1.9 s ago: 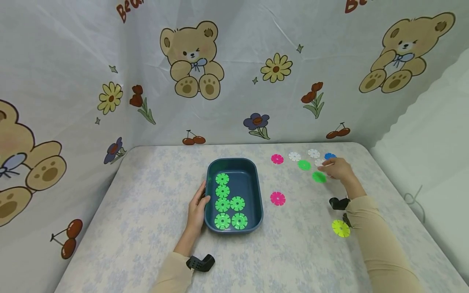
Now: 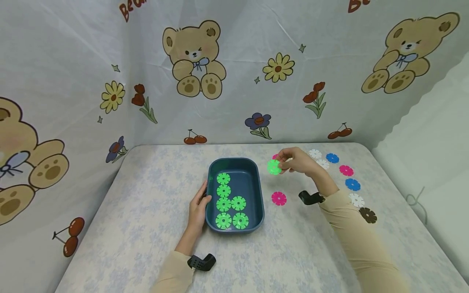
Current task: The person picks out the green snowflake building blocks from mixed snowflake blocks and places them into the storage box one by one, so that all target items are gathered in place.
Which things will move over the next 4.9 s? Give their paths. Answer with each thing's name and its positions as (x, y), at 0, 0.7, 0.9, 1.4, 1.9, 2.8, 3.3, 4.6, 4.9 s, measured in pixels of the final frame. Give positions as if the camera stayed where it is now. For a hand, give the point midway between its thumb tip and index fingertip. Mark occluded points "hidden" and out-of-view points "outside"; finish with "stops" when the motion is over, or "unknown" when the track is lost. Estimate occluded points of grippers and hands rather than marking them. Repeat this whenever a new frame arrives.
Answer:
green snowflake block: (275, 167) (241, 179) (240, 183) (238, 187) stops
right hand: (281, 164) (244, 175) (242, 178) (241, 184) (241, 185) (242, 185) (264, 166) (312, 166) (315, 164)

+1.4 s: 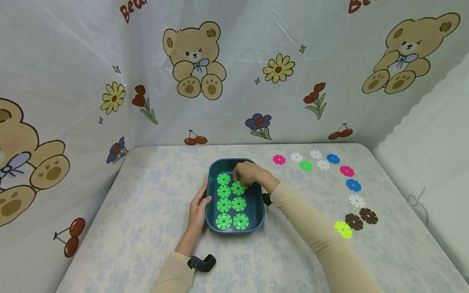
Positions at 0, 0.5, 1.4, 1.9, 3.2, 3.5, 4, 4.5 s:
green snowflake block: (306, 166) (306, 166) (306, 166) (306, 166) (306, 165) (306, 165) (294, 161) (266, 156)
right hand: (241, 184) (241, 186) (242, 185) (264, 167) (313, 167) (315, 165) (302, 159) (272, 154)

